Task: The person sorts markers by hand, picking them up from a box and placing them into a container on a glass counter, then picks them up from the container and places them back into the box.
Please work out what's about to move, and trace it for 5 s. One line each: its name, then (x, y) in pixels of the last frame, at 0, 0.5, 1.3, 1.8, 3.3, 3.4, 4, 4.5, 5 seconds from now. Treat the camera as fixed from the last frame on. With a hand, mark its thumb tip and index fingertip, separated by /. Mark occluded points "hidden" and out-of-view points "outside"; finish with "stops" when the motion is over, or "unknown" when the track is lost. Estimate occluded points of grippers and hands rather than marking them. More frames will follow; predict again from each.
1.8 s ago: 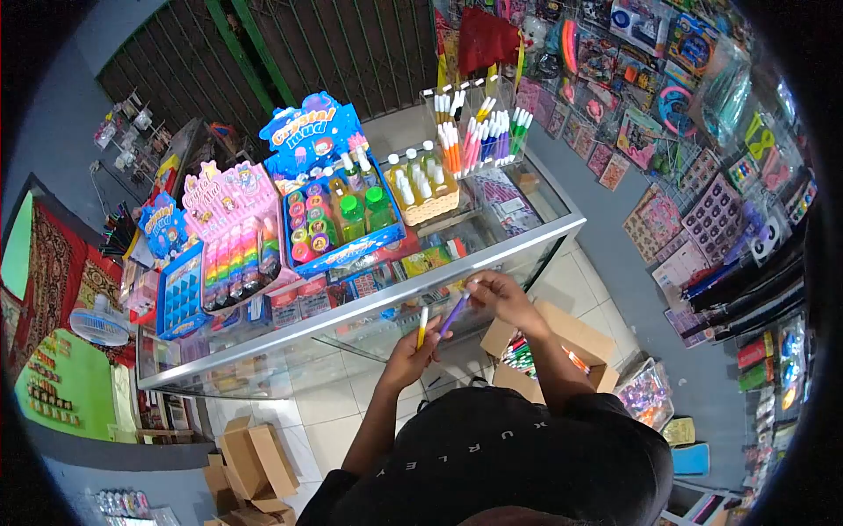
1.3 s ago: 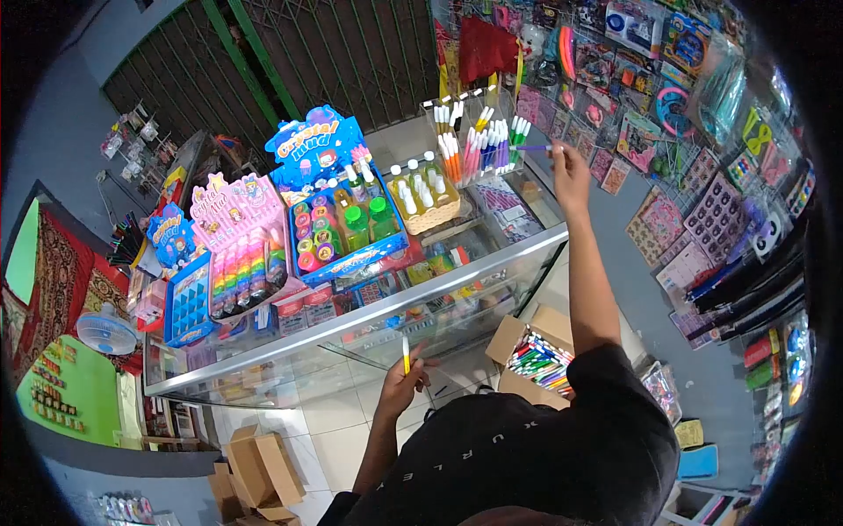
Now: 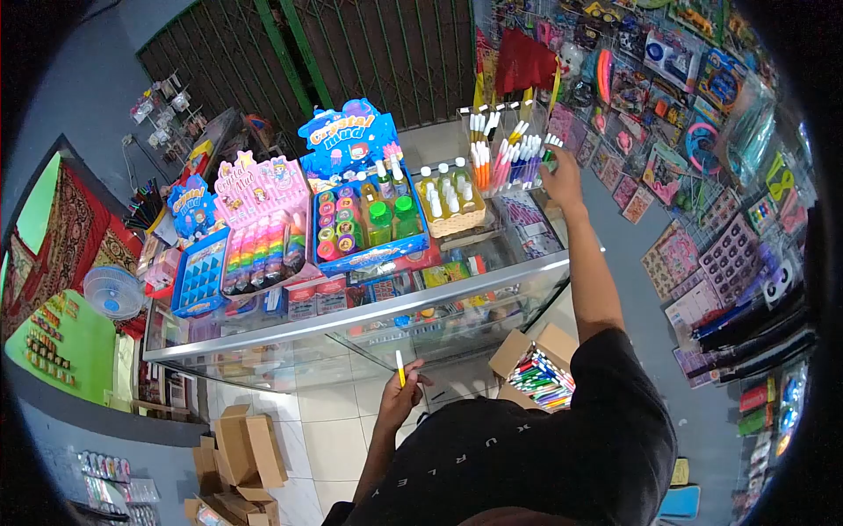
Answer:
yellow marker: (402, 376) (384, 357) (452, 354) (509, 230) (517, 129) (515, 128) (511, 126) hidden hidden
left hand: (414, 374)/(421, 363) (375, 342)/(389, 344) (448, 360)/(452, 369) (424, 362)/(433, 362) (409, 379)/(414, 376) (407, 382)/(413, 378) (399, 385)/(404, 381) (414, 381)/(418, 374) (473, 358)/(477, 356)
right hand: (545, 167)/(548, 149) (515, 273)/(518, 261) (457, 348)/(455, 345) (542, 239)/(535, 241) (530, 136)/(528, 111) (527, 131)/(526, 108) (513, 116)/(514, 113) (524, 137)/(530, 129) (537, 342)/(539, 340)

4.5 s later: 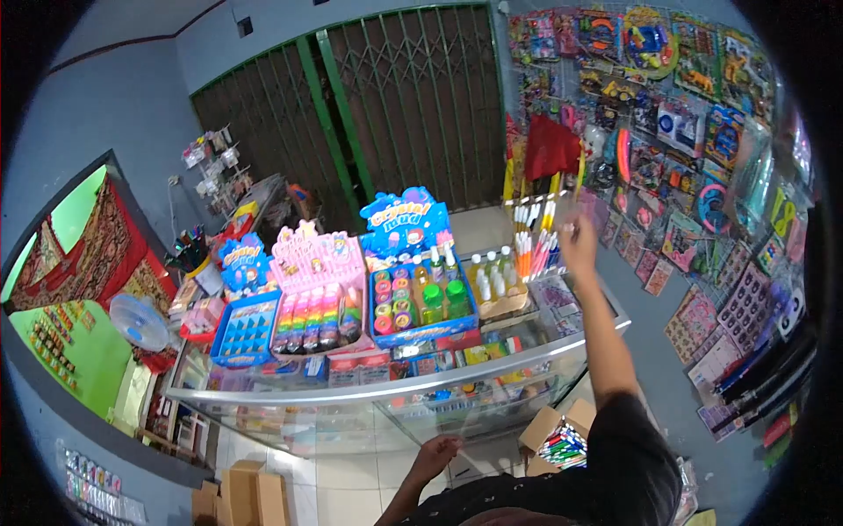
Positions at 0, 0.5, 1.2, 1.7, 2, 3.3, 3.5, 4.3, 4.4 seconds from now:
left hand: (458, 445)/(461, 440) (514, 425)/(517, 424) (553, 431)/(554, 432) (562, 426)/(561, 426) (559, 433)/(558, 434) (535, 461)/(532, 463) (532, 464)/(529, 465) (513, 472)/(511, 473) (511, 474)/(509, 475)
right hand: (564, 228)/(568, 220) (573, 407)/(574, 405) (606, 434)/(606, 435) (584, 479)/(582, 481) (582, 487)/(580, 489) (566, 452)/(568, 456) (563, 465)/(568, 466) (549, 438)/(553, 448) (548, 437)/(551, 449)

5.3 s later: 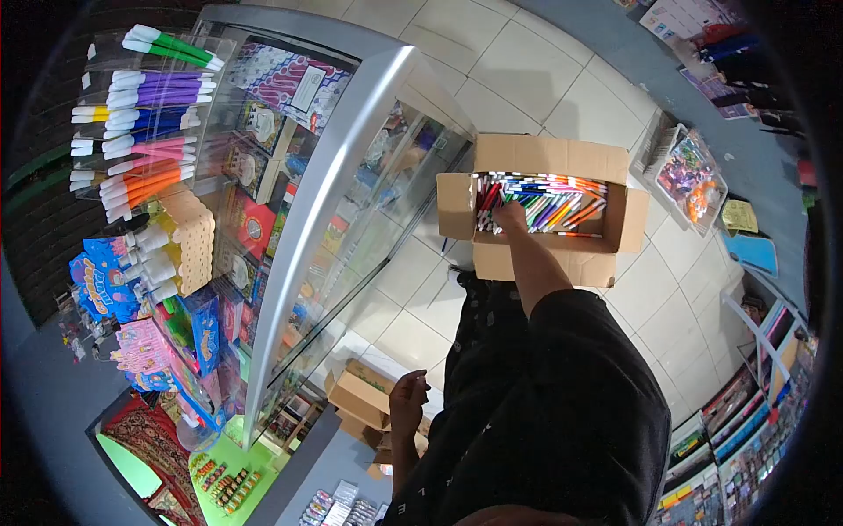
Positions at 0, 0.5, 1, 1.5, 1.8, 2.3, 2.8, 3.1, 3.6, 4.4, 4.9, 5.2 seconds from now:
green marker: hidden hidden hidden hidden hidden hidden (485, 220) (291, 350) (279, 429) (304, 427) (296, 435) (303, 415)
blue marker: hidden hidden hidden hidden hidden hidden (490, 217) (305, 354) (299, 428) (307, 425) (303, 433) (312, 415)
green marker: hidden hidden hidden hidden hidden hidden hidden (333, 368) (306, 430) (322, 429) (318, 434) (327, 414)
left hand: (423, 379)/(425, 373) (413, 383)/(415, 376) (403, 376)/(405, 369) (412, 371)/(415, 365) (407, 372)/(410, 367) (374, 369)/(379, 358) (343, 383)/(347, 370) (303, 400)/(304, 380) (268, 430)/(273, 415) (299, 428)/(309, 419) (292, 436)/(299, 427) (302, 418)/(311, 407)
right hand: (498, 207)/(504, 214) (489, 207)/(497, 214) (511, 217)/(525, 220) (497, 211)/(505, 212) (494, 221)/(501, 219) (500, 246)/(508, 247) (466, 234)/(475, 230) (325, 370)/(314, 361) (302, 436)/(297, 423) (313, 437)/(314, 421) (311, 443)/(314, 429) (319, 426)/(314, 405)

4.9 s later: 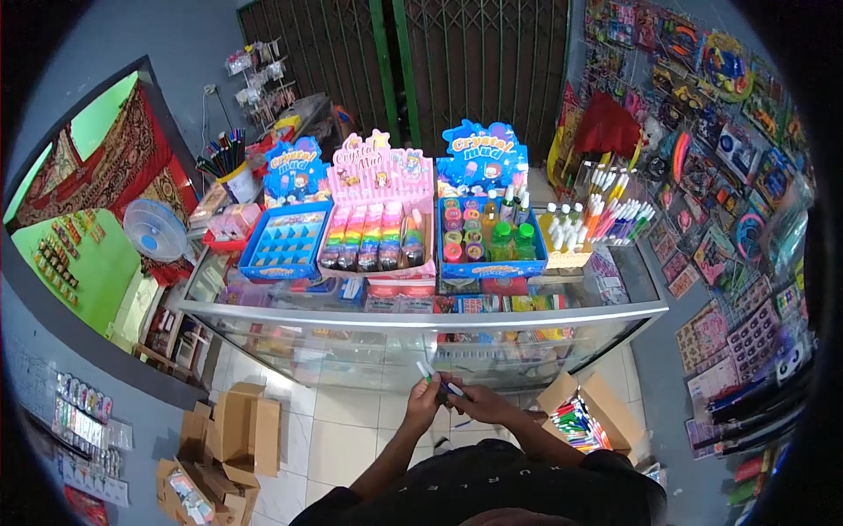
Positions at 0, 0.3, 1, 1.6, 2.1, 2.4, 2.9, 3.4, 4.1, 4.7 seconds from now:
green marker: (431, 380) (455, 377) (583, 320) (603, 294) (660, 220) (647, 216) hidden hidden hidden hidden
blue marker: (445, 385) (464, 384) (492, 360) (506, 363) (506, 376) (500, 383) (498, 389) (512, 340) (555, 362) (654, 206)
green marker: (466, 397) (485, 394) (490, 370) (504, 371) (505, 383) (500, 392) (498, 397) (511, 357) (519, 384) (505, 378)
left hand: (434, 376)/(451, 379) (461, 377)/(473, 379) (489, 348)/(498, 346) (503, 351)/(509, 350) (504, 364)/(508, 362) (496, 371)/(500, 369) (494, 376)/(498, 373) (519, 340)/(519, 330) (529, 380)/(531, 383) (515, 372)/(520, 373)
right hand: (451, 396)/(445, 394) (469, 394)/(464, 382) (591, 297)/(575, 302) (618, 294)/(614, 291) (668, 222)/(665, 221) (653, 200)/(657, 201) (652, 207)/(652, 201) (596, 287)/(598, 279) (581, 344)/(577, 345) (670, 213)/(670, 216)

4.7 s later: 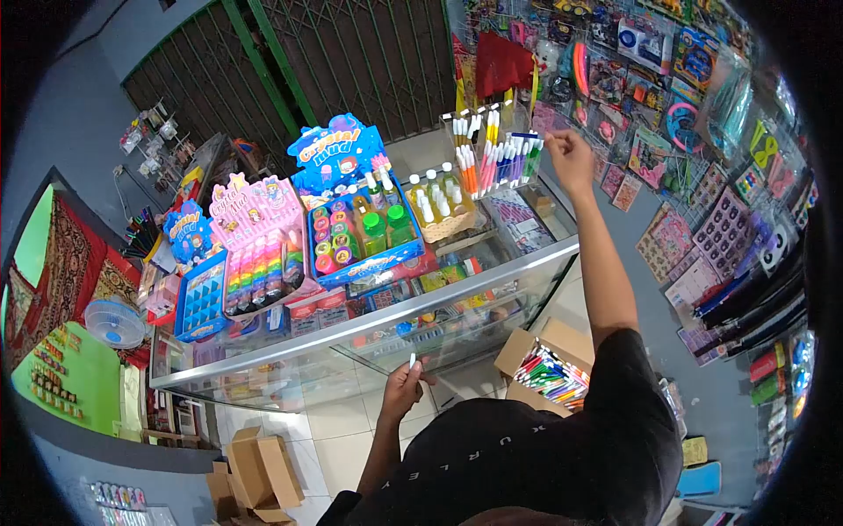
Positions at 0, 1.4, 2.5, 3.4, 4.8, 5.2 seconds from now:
green marker: (411, 371) (431, 353) (548, 132) (531, 158) hidden hidden
left hand: (416, 364)/(428, 361) (436, 362)/(440, 356) (426, 385)/(430, 376) (422, 384)/(424, 376) (434, 383)/(435, 375) (470, 370)/(473, 365)
right hand: (548, 136)/(552, 139) (436, 346)/(434, 343) (563, 123)/(564, 126) (533, 147)/(531, 125) (539, 240)/(535, 240) (492, 383)/(491, 379)

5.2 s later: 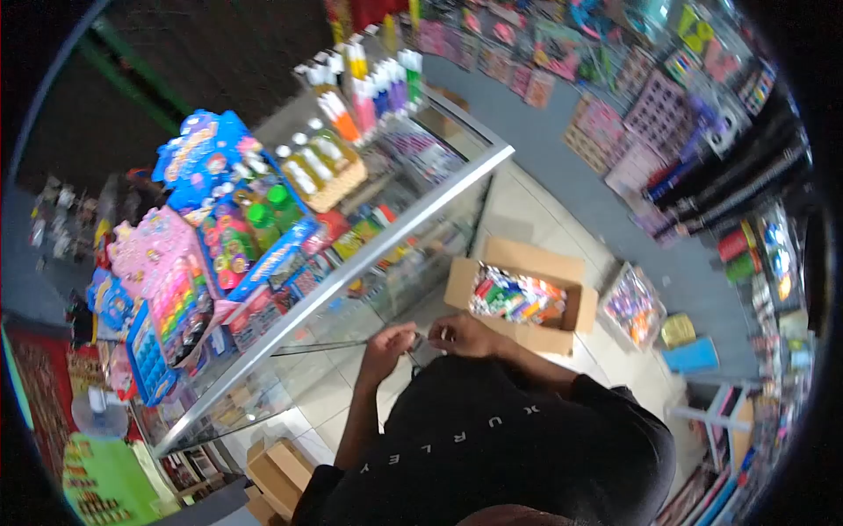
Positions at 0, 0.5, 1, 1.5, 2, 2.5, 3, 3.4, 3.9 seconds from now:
left hand: (411, 336)/(413, 327) (444, 332)/(446, 324) (441, 328)/(441, 322) (440, 320)/(439, 316) (439, 326)/(436, 324) (438, 348)/(435, 348) (443, 345)/(440, 345) (439, 356)/(436, 355) (439, 352)/(438, 351)
right hand: (438, 344)/(436, 338) (497, 312)/(497, 308) (511, 298)/(511, 297) (510, 334)/(512, 334) (503, 313)/(503, 309) (512, 288)/(511, 284) (509, 294)/(504, 293) (486, 289)/(483, 287) (495, 302)/(487, 299)

